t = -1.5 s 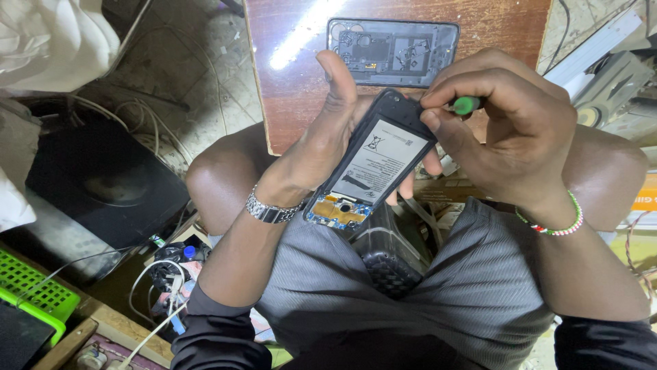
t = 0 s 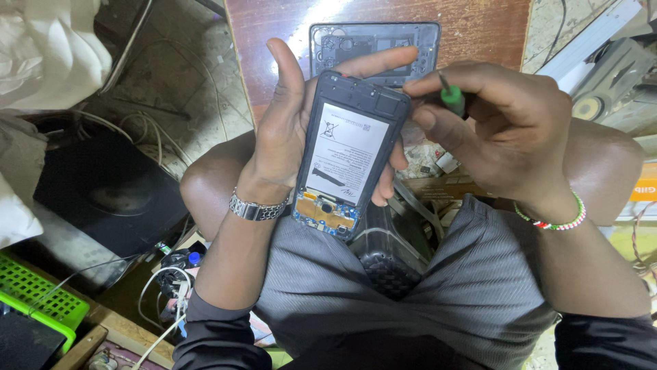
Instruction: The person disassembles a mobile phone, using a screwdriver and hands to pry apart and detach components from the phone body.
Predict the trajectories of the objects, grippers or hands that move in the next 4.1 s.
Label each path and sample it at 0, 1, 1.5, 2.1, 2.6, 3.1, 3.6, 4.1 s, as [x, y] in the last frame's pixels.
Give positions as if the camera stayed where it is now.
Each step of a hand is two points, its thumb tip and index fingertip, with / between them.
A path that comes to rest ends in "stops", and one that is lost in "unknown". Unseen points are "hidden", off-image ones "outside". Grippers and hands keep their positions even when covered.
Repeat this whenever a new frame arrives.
opened phone with exposed battery: [349, 156] [359, 151] [356, 159] [362, 158] [362, 162] [368, 163] [358, 167] [324, 115]
green-handled screwdriver: [452, 97] [447, 96] [445, 106] [411, 118] [413, 123] [399, 119] [401, 128] [396, 133]
left hand: [265, 49]/[407, 60] [257, 72]/[420, 68] [257, 65]/[416, 74] [285, 69]/[413, 69] [297, 78]/[422, 65] [324, 82]/[420, 67] [310, 71]/[414, 74] [279, 32]/[355, 37]
right hand: [421, 113]/[424, 84] [424, 102]/[428, 74] [418, 106]/[425, 82] [413, 109]/[415, 82] [404, 114]/[421, 97] [397, 118]/[410, 98] [397, 130]/[405, 107] [414, 170]/[391, 145]

